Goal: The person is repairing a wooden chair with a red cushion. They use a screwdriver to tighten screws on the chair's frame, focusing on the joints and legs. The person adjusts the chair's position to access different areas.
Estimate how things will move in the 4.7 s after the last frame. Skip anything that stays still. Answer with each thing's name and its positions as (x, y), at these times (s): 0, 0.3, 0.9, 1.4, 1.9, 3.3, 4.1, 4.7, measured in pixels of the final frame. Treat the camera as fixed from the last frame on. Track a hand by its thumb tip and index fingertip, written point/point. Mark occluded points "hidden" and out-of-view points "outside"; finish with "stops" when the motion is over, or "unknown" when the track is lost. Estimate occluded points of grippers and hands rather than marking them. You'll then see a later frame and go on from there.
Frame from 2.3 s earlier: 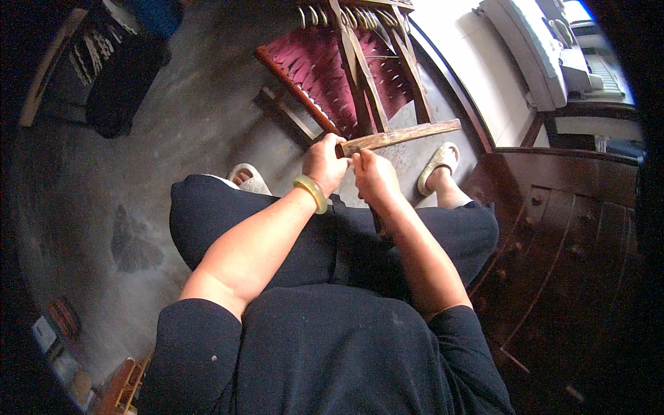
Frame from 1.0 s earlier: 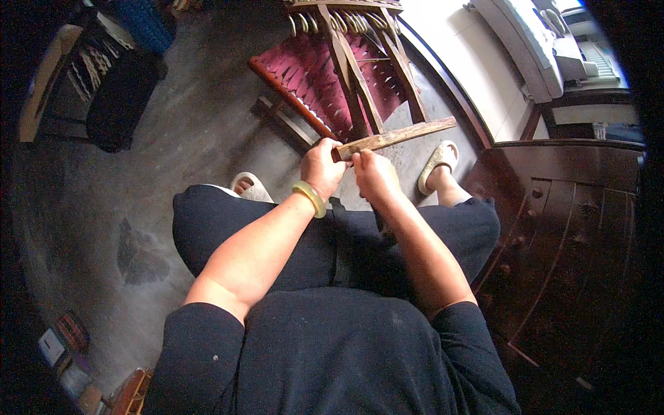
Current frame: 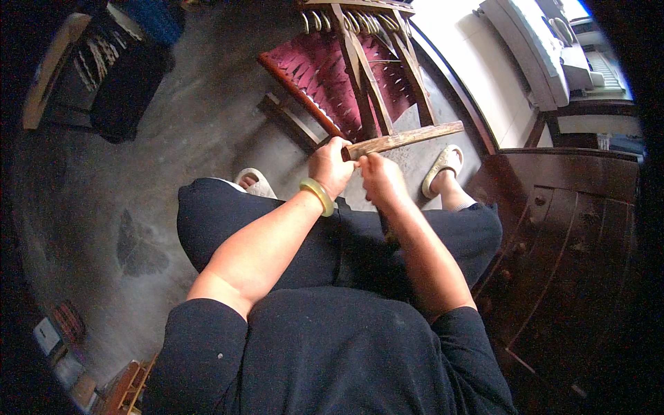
black and yellow utility knife: (382, 211) (380, 210) (377, 207) (376, 208) (384, 206) (386, 205) (393, 205) (393, 201)
right hand: (359, 160)/(365, 171) (358, 159)/(363, 169) (357, 157)/(365, 169) (357, 160)/(362, 169) (362, 156)/(367, 166) (368, 155)/(372, 168) (372, 154)/(374, 169) (375, 151)/(379, 166)

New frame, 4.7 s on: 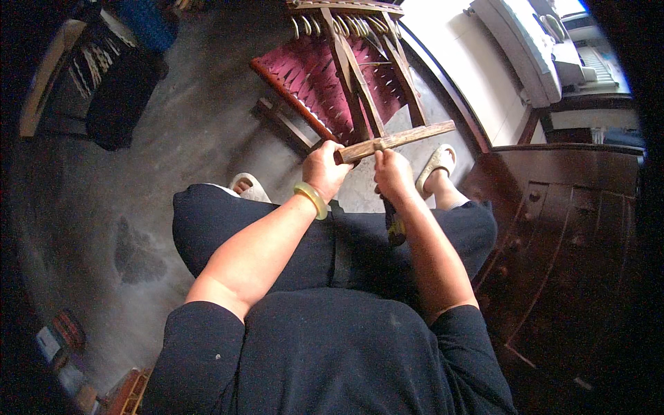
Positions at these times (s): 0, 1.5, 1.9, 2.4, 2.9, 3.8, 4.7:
black and yellow utility knife: (389, 203) (391, 199) (380, 212) (389, 214) (384, 215) (386, 221) (365, 199)
left hand: (348, 164)/(340, 150) (349, 164)/(340, 149) (348, 165)/(340, 148) (322, 159)/(326, 134) (332, 147)/(327, 135) (332, 148)/(331, 142) (334, 167)/(328, 148)
right hand: (369, 155)/(373, 169) (370, 150)/(374, 157) (360, 165)/(366, 170) (378, 176)/(384, 181) (373, 187)/(377, 189) (378, 199)/(380, 196) (353, 180)/(355, 179)

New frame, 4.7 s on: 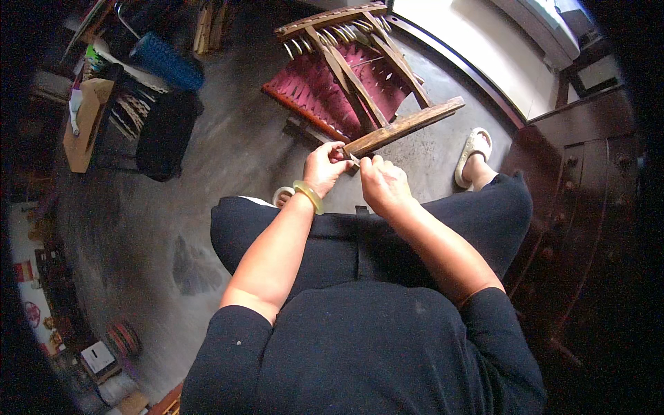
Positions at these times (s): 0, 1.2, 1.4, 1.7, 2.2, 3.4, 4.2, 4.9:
black and yellow utility knife: (384, 188) (391, 183) (399, 180) (398, 179) (407, 173) (399, 174) (389, 199) (378, 198)
left hand: (352, 162)/(346, 146) (356, 158)/(349, 145) (357, 159)/(350, 146) (356, 158)/(350, 145) (356, 159)/(349, 146) (357, 160)/(351, 147) (337, 155)/(338, 138) (334, 139)/(336, 133)
right hand: (368, 172)/(371, 171) (370, 163)/(376, 164) (374, 159)/(380, 162) (375, 161)/(379, 163) (382, 154)/(388, 158) (375, 156)/(380, 159) (372, 154)/(371, 168) (366, 158)/(364, 170)

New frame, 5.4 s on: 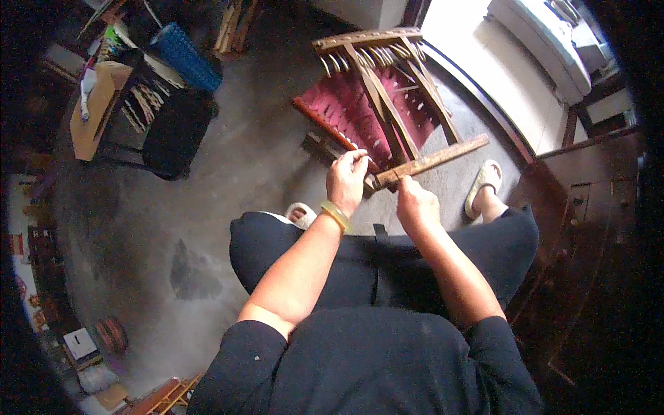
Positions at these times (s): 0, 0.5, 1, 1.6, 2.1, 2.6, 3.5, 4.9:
black and yellow utility knife: (414, 215) (416, 214) (403, 225) (441, 226) (438, 225) (437, 227) (456, 212) (485, 172)
left hand: (365, 158)/(365, 153) (359, 155)/(363, 153) (365, 154)/(365, 154) (384, 194)/(378, 162) (379, 186)/(372, 171) (386, 182)/(383, 154) (400, 177)/(407, 143) (401, 180)/(407, 143)
right hand: (403, 191)/(404, 189) (400, 193)/(401, 192) (390, 210)/(389, 206) (429, 210)/(432, 212) (427, 210)/(430, 211) (424, 209)/(427, 212) (445, 189)/(449, 193) (477, 153)/(475, 155)

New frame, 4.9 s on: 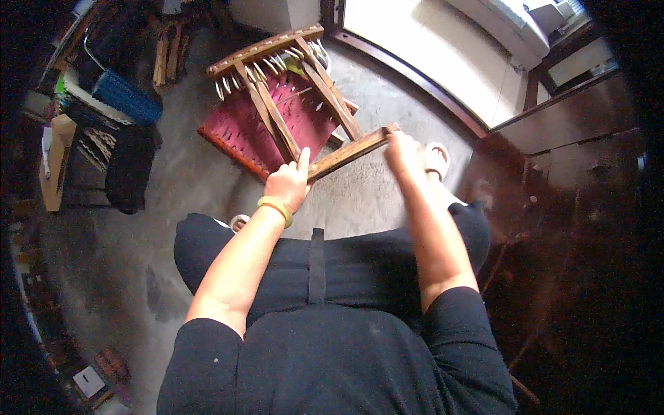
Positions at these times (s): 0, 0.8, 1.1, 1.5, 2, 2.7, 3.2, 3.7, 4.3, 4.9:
wooden folding stool with woven cords: (298, 101) (292, 106) (288, 111) stops
black and yellow utility knife: (405, 161) (395, 206) (384, 221) (368, 218) (320, 208) (324, 205) (316, 211) (368, 182) (397, 168) (342, 201)
left hand: (305, 187)/(302, 150) (288, 189)/(286, 158) (282, 196)/(272, 168) (283, 197)/(273, 174) (289, 197)/(276, 187) stops
right hand: (391, 142)/(391, 144) (379, 192)/(388, 192) (372, 207)/(375, 200) (352, 207)/(358, 202) (306, 194)/(309, 188) (311, 184)/(316, 181) (300, 194)/(304, 192) (349, 162)/(350, 156) (383, 152)/(384, 150) (324, 184)/(329, 180)

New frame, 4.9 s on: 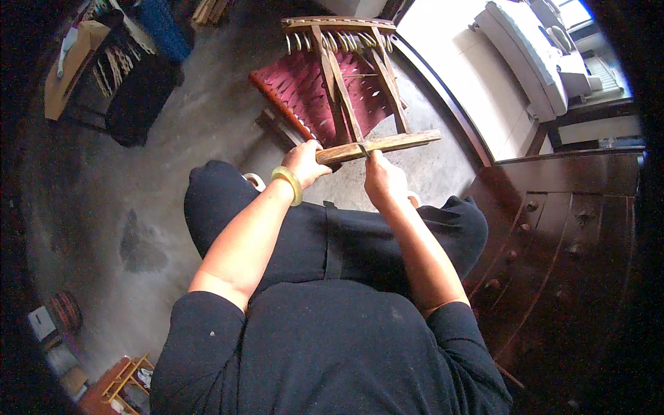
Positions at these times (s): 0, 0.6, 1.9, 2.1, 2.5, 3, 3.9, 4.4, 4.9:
black and yellow utility knife: (382, 185) (377, 180) (347, 196) (353, 199) (368, 192) (385, 178) (416, 155) (381, 158) (364, 140)
left hand: (328, 171)/(319, 153) (326, 172)/(321, 159) (326, 167)/(325, 158) (324, 168)/(326, 156) (291, 126)/(295, 115) (287, 113)/(289, 108) (321, 164)/(324, 153) (281, 146)/(287, 138) (287, 151)/(289, 145)
right hand: (371, 164)/(374, 162) (369, 162)/(371, 153) (338, 176)/(340, 171) (338, 169)/(342, 168) (353, 172)/(354, 168) (333, 186)/(332, 182) (400, 146)/(399, 144) (363, 155)/(361, 151) (337, 143)/(337, 137)

